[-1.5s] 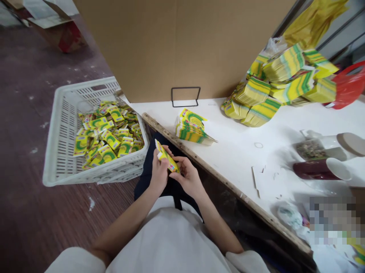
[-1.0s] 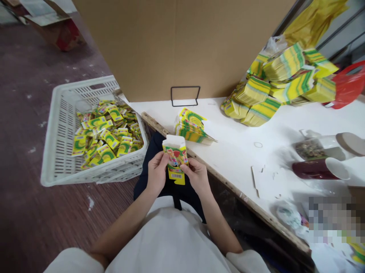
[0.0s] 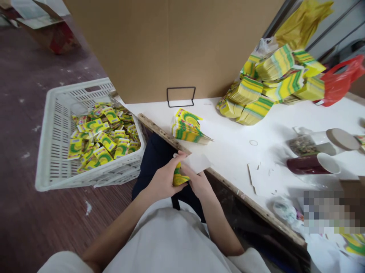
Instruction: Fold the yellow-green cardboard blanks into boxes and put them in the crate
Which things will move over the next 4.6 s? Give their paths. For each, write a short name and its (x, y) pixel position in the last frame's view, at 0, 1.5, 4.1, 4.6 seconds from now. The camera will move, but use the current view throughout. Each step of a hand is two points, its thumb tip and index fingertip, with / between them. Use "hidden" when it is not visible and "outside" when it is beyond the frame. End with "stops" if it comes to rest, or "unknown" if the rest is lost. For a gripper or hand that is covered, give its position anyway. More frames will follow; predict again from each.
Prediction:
yellow-green cardboard box blank: (182, 171) (131, 146) hidden hidden
left hand: (184, 183)/(183, 157) (139, 152)/(145, 147) (132, 149)/(146, 141) (131, 150)/(142, 148)
right hand: (184, 163)/(182, 150) (191, 148)/(192, 138) (151, 166)/(153, 164) (155, 169)/(153, 168)

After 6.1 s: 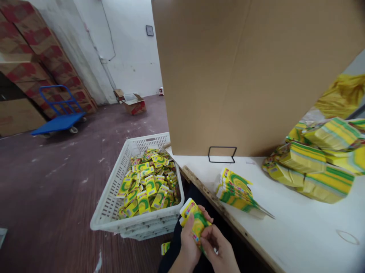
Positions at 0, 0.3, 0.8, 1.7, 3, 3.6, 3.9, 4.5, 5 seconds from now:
yellow-green cardboard box blank: (196, 221) (188, 223) (188, 224) (186, 226) (205, 229) (209, 231) (211, 229) (212, 227) (204, 259)
left hand: (193, 214)/(202, 211) (187, 213)/(194, 214) (189, 212)/(193, 213) (181, 211)/(189, 213) (198, 213)/(200, 220) (204, 221)/(209, 226) (206, 224)/(212, 224) (211, 230)/(216, 236) (208, 268)/(204, 219)
right hand: (200, 237)/(202, 242) (195, 241)/(196, 246) (197, 245)/(195, 235) (197, 251)/(189, 235) (209, 240)/(204, 238) (216, 237)/(211, 232) (218, 236)/(214, 229) (219, 236)/(216, 229) (220, 259)/(213, 263)

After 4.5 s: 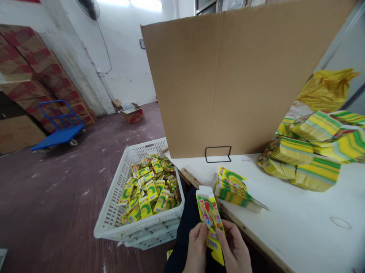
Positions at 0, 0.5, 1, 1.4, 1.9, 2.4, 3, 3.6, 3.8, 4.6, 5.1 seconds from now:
yellow-green cardboard box blank: (211, 223) (205, 254) (219, 246) (220, 250) (220, 250) (215, 241) (213, 242) hidden hidden hidden hidden
yellow-green cardboard box blank: hidden hidden hidden hidden hidden hidden hidden hidden hidden (202, 207) (192, 224)
left hand: (209, 225)/(215, 232) (208, 261)/(204, 217) outside/(219, 224) outside/(219, 228) (228, 270)/(222, 235) (225, 262)/(220, 240) (215, 271)/(212, 233) (184, 210)/(185, 208) (207, 227)/(203, 220) (200, 220)/(202, 211) (196, 219)/(199, 217)
right hand: (217, 231)/(215, 224) (220, 254)/(214, 258) (225, 240)/(221, 226) (216, 235)/(211, 228) (219, 233)/(210, 226) (211, 249)/(210, 221) (220, 249)/(213, 242) (237, 223)/(233, 221) (247, 198)/(246, 201) (221, 224)/(220, 209) (196, 258)/(201, 232)

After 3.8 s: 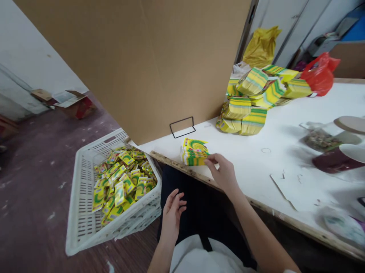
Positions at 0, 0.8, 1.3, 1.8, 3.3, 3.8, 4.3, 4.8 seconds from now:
yellow-green cardboard box blank: hidden (171, 182) (163, 200) (174, 200) (188, 207) (184, 202) (179, 196) hidden
left hand: (179, 196)/(177, 191) (170, 194)/(174, 184) (165, 195)/(170, 191) (164, 193)/(167, 196) (192, 217)/(189, 200) (186, 212)/(182, 196) (184, 205)/(175, 189) (166, 193)/(163, 188)
right hand: (205, 160)/(206, 162) (189, 188)/(186, 177) (171, 225)/(173, 203) (177, 206)/(181, 203) (184, 203)/(181, 189) (190, 203)/(181, 189) (188, 203)/(186, 183) (204, 149)/(203, 145)

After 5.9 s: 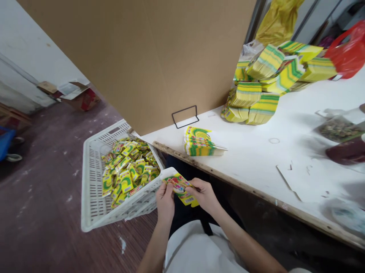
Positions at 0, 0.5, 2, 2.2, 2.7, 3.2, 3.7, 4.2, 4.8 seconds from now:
yellow-green cardboard box blank: (180, 187) (187, 192) (191, 193) (182, 185) hidden hidden hidden hidden hidden
yellow-green cardboard box blank: hidden hidden hidden hidden (201, 134) (171, 178) (168, 192) (182, 188) (193, 193)
left hand: (173, 181)/(175, 181) (194, 207)/(189, 185) (193, 206)/(193, 186) (187, 192)/(179, 177) (173, 183)/(170, 178) (160, 188)/(171, 175) (165, 181)/(168, 182) (169, 183)/(173, 179) (202, 203)/(188, 182)
right hand: (185, 187)/(183, 187) (189, 193)/(184, 179) (194, 200)/(190, 196) (191, 191)/(188, 173) (206, 138)/(210, 137) (187, 183)/(186, 176) (174, 215)/(175, 194) (191, 185)/(185, 187) (194, 182)/(207, 163)

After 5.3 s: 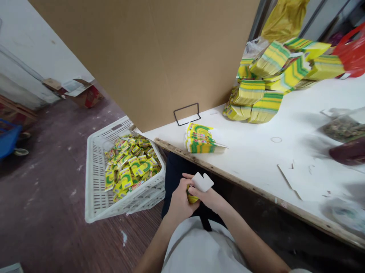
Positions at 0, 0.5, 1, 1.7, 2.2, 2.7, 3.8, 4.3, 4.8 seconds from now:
yellow-green cardboard box blank: (195, 190) (189, 183) (187, 186) (193, 188) (190, 187) (190, 185) hidden hidden hidden
yellow-green cardboard box blank: hidden hidden hidden hidden hidden hidden (202, 130) (163, 181) (171, 190)
left hand: (197, 200)/(194, 187) (190, 193)/(187, 178) (190, 197)/(188, 180) (191, 203)/(191, 181) (189, 198)/(190, 180) (192, 198)/(189, 178) (174, 176)/(175, 174) (154, 176)/(168, 174) (166, 176)/(171, 178)
right hand: (188, 187)/(183, 175) (195, 183)/(188, 168) (195, 192)/(184, 179) (195, 195)/(191, 189) (191, 193)/(188, 174) (188, 189)/(189, 168) (208, 135)/(212, 134) (176, 196)/(179, 187) (173, 206)/(176, 194)

